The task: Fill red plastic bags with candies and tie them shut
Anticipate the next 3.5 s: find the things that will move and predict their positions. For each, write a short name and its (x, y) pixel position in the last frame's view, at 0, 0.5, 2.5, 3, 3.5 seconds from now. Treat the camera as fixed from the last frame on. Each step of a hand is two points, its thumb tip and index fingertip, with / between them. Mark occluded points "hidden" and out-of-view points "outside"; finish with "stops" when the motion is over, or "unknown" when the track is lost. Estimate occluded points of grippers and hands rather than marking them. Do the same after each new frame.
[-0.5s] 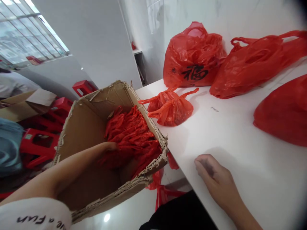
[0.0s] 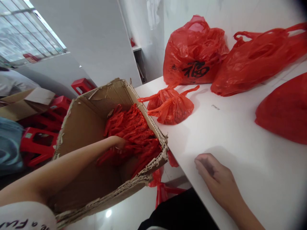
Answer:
small tied red candy bag: (159, 100) (159, 100) (159, 100) (159, 100) (166, 100)
left hand: (134, 145)/(134, 142) (137, 137)/(137, 134) unknown

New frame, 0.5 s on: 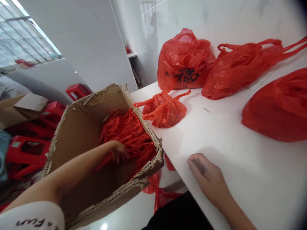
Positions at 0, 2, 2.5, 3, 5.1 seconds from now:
right hand: (190, 161)/(190, 165) (189, 163)/(189, 165) (189, 163)/(189, 166) (191, 162)/(191, 166) (206, 183)/(198, 181)

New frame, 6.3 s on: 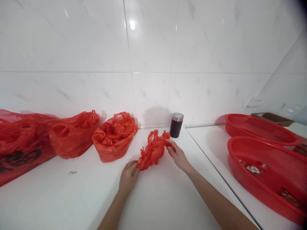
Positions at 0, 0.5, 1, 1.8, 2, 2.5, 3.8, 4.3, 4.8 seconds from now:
thin red plastic bag: (156, 148) (199, 153) (177, 179) outside outside (167, 189) outside hidden hidden
crumpled empty red plastic bag: (148, 157) (154, 145) stops
red plastic mesh basket: (269, 176) (269, 176) (269, 176) (269, 176) (269, 176) (269, 176) (278, 188) (241, 192) (241, 192)
handful of wrapped candies: (254, 169) (254, 169) (254, 169) (254, 169) (254, 169) (254, 169) (254, 169) (254, 169) (226, 192)
left hand: (139, 167)/(141, 164) (140, 159)/(132, 153) (170, 180)/(173, 178) (144, 189)/(146, 184) (149, 195)/(147, 184) (127, 202)/(128, 188) outside unknown
right hand: (170, 147)/(167, 141) (201, 162)/(203, 150) (177, 204)/(175, 183) (175, 213)/(174, 218) outside (188, 209)/(179, 185) (241, 179)/(236, 167) (204, 168)/(205, 152) (208, 172)/(203, 169)

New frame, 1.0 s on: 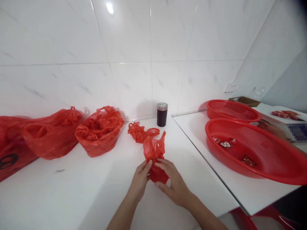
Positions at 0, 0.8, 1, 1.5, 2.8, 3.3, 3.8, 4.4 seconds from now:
thin red plastic bag: (155, 158) (144, 206) (139, 212) (150, 169) outside hidden hidden (162, 203)
red plastic mesh basket: (252, 150) (252, 150) (252, 150) (252, 150) (233, 153) (204, 160) stops
handful of wrapped candies: (225, 144) (225, 144) (225, 144) (225, 144) (225, 144) (225, 144) (203, 166) (162, 189)
left hand: (152, 161)/(156, 160) (128, 172)/(131, 169) (131, 176)/(132, 168) (108, 183)/(109, 172) (138, 211)/(144, 207) unknown
right hand: (159, 179)/(157, 163) (151, 184)/(151, 189) (148, 208)/(145, 204) (169, 182)/(162, 165) (209, 152)/(208, 143) (184, 148)/(186, 136) (188, 152)/(185, 150) (174, 181)/(161, 180)

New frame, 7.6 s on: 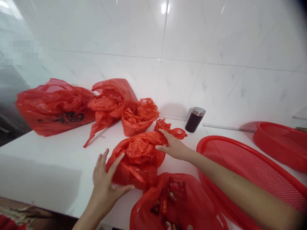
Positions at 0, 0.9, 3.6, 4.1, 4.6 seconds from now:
open red bag stuffed with bags: (140, 116) (140, 115) (157, 113) stops
bundle of loose red plastic bags: (137, 158) (115, 170) hidden (127, 135) (123, 82)
loose crumpled red plastic bag: (109, 103) (109, 103) (109, 103) (109, 103) (69, 121)
left hand: (130, 179)/(122, 157) (126, 185)/(130, 162) unknown
right hand: (156, 148)/(159, 131) (124, 134)/(121, 122) (122, 120)/(112, 100) (139, 126)/(134, 122) (134, 84)/(137, 75)

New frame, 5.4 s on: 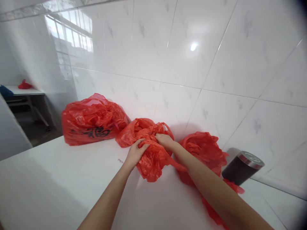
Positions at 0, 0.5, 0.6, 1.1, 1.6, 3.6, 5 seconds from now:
open red bag stuffed with bags: (201, 155) (201, 155) (201, 155) (201, 155) (201, 155) (201, 155) (176, 138)
stuffed red bag with long handles: (156, 142) (156, 141) (156, 141) (157, 141) (153, 144) (163, 153) hidden
loose crumpled red plastic bag: (153, 161) (184, 181) (181, 179) (139, 164) (160, 131) hidden hidden
left hand: (149, 143)/(148, 139) (174, 159)/(180, 150) (171, 160)/(178, 149) (128, 153)/(128, 149) (139, 137)/(139, 133) (152, 144)/(151, 149) unknown

